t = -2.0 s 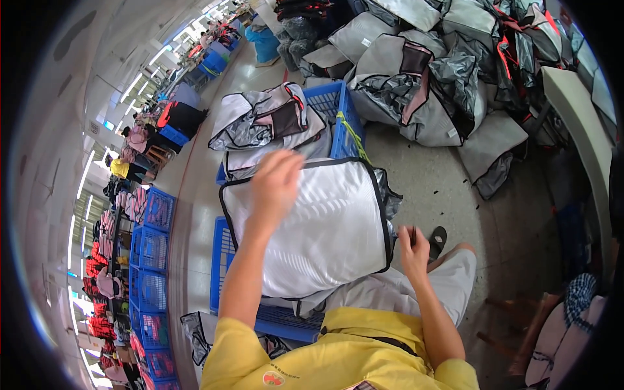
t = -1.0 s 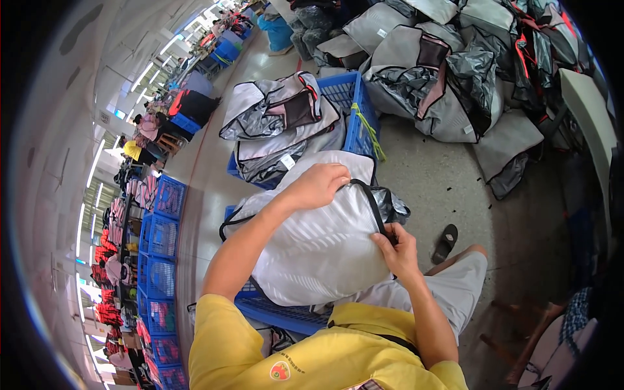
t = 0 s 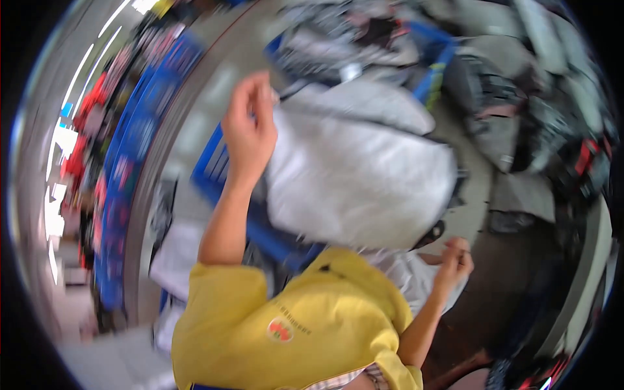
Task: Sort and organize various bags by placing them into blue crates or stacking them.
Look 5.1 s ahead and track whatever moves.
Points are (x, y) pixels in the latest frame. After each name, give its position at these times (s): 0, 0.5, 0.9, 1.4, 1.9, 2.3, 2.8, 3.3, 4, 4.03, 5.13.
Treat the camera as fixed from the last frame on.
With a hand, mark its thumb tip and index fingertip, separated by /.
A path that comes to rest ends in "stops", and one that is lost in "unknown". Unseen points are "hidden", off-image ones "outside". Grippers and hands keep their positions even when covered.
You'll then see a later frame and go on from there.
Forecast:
white and silver bag with black trim: (356, 180) (356, 180) (356, 180) (356, 180) (356, 180) (356, 180) (356, 180) (356, 180) (375, 173) (376, 173) (373, 184)
thin roll of tape: hidden (301, 267) (301, 254) (401, 276) (400, 277) (405, 270) (413, 270) stops
black thread snips with orange cord: (461, 258) (446, 276) (411, 283) (406, 298) (409, 306) (414, 292) (418, 284) (439, 269) stops
left hand: (272, 93)/(273, 85) (290, 266)/(288, 267) (294, 246)/(295, 241) (385, 272)/(404, 260) (401, 273)/(404, 270) (404, 252)/(404, 252) (411, 266)/(412, 263) (438, 141)/(437, 127) (440, 133)/(444, 111) (437, 133)/(443, 112) (434, 161)/(424, 144)
right hand: (457, 243)/(448, 248) (437, 262)/(430, 279) (399, 270)/(392, 274) (386, 290)/(391, 293) (396, 294)/(398, 287) (405, 282)/(410, 270) (414, 275)/(417, 270) (435, 261)/(428, 261) stops

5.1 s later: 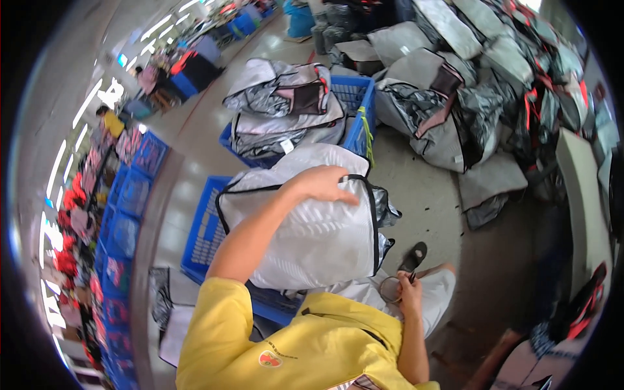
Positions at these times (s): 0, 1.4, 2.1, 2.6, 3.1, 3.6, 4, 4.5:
white and silver bag with black trim: (307, 229) (209, 360) (237, 352) (226, 339) stops
thin roll of tape: (391, 290) (405, 281) (407, 282) (374, 281) (366, 277) (258, 316) (275, 332) (267, 351)
black thread snips with orange cord: (412, 277) hidden hidden (387, 288) (389, 290) (393, 291) (396, 291) (399, 292)
left hand: (353, 195)/(344, 185) (183, 331)/(191, 341) (257, 321)/(245, 332) (320, 263)/(321, 257) (348, 272)/(347, 273) (250, 317)/(252, 317) (259, 332)/(256, 330) (256, 357)/(256, 359)
right hand: (401, 273)/(399, 274) (407, 263)/(414, 271) (421, 263)/(417, 265) (398, 260)/(385, 255) (392, 269)/(380, 264) (394, 267)/(388, 263) stops

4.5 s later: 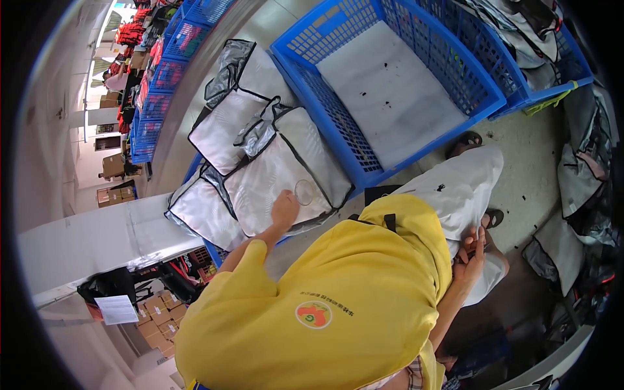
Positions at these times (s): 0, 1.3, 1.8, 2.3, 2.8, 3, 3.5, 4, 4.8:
white and silver bag with pink and dark panels: (531, 15) hidden (525, 36) (549, 44) (545, 53) (588, 93) hidden (580, 301) (580, 241)
black thread snips with orange cord: (462, 255) hidden hidden (481, 262) (482, 271) (494, 264) (547, 269) (486, 248) (494, 230)
left hand: (290, 193)/(289, 193) outside (539, 144)/(528, 146) (510, 40)/(524, 43) (479, 48)/(500, 43) (508, 38)/(517, 23) unknown
right hand: (483, 237)/(480, 226) (474, 230)/(464, 225) (485, 245)/(479, 235) (483, 252)/(479, 243) (486, 260)/(482, 250) (497, 253)/(493, 242) (546, 258)/(550, 244) (482, 235)/(479, 238) (495, 220)/(486, 225)

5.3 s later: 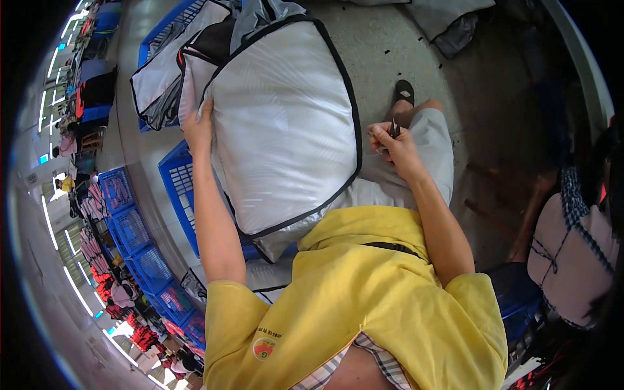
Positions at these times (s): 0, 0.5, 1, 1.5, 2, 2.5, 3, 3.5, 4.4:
white and silver bag with pink and dark panels: (278, 127) (281, 126) (271, 121) (263, 128) (285, 126) (286, 120) (268, 121) (272, 132) (280, 130)
black thread snips with orange cord: (394, 130) (382, 81) (360, 18) (353, 23) (408, 41) (342, 90) (264, 163) (272, 165) (326, 195)
left hand: (211, 100)/(203, 106) (213, 106)/(207, 122) (203, 113)/(199, 132) (191, 125)/(192, 134) (205, 131)/(203, 118) (205, 109)/(218, 108) (203, 111)/(209, 126) (205, 121)/(222, 128) (238, 200)/(248, 202)
right hand: (375, 129)/(370, 134) (364, 53)/(366, 44) (334, 16)/(335, 31) (332, 21)/(333, 37) (394, 32)/(396, 44) (387, 36)/(387, 34) (270, 152)/(250, 141) (273, 152)/(259, 142) (321, 177)/(302, 167)

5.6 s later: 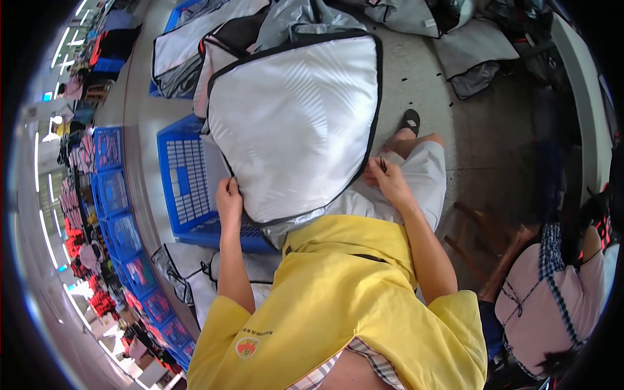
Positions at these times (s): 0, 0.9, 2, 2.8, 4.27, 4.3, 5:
white and silver bag with pink and dark panels: (293, 127) (292, 123) (255, 113) (270, 120) (262, 128) (263, 132) (270, 135)
black thread snips with orange cord: (382, 165) hidden hidden hidden (434, 125) (439, 128) (343, 115)
left hand: (235, 180)/(235, 180) (267, 72)/(246, 45) (359, 230)/(345, 231) (301, 176)/(300, 159) (220, 176)/(228, 181) (223, 182)/(231, 187) (246, 171)/(233, 172)
right hand: (371, 163)/(366, 167) (365, 160)/(361, 168) (362, 64)/(349, 63) outside/(142, 349) (416, 123)/(417, 124) (423, 126)/(423, 125) (327, 120)/(331, 112)

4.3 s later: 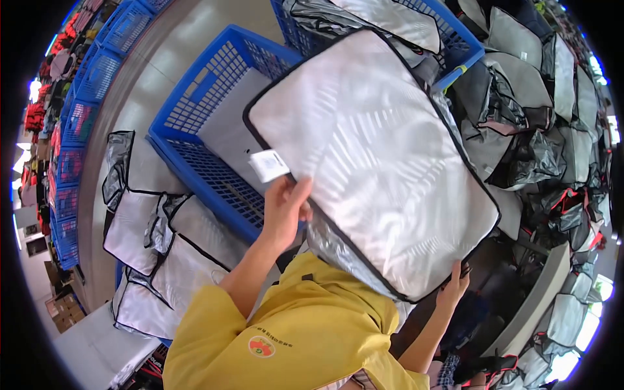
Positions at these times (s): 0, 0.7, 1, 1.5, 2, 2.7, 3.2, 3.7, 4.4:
white and silver bag with pink and dark panels: (372, 164) (378, 175) (385, 167) (384, 165) (382, 163) (384, 169) stops
black thread snips with orange cord: (464, 270) (435, 219) (341, 144) (335, 142) (324, 140) (330, 141) (335, 142) (331, 142) hidden
left hand: (309, 174)/(307, 183) (321, 172)/(303, 158) (325, 178)/(307, 160) (317, 157)/(314, 147) (307, 151)/(312, 150) (310, 151)/(303, 149) (296, 149)/(297, 149) (298, 147)/(300, 150) (304, 150)/(305, 156)
right hand: (458, 261)/(455, 258) (423, 211)/(427, 205) (325, 155)/(330, 147) (323, 146)/(325, 147) (312, 141)/(317, 141) (316, 145)/(323, 147) (322, 147)/(324, 149) (319, 144)/(323, 149) (459, 222)/(449, 224)

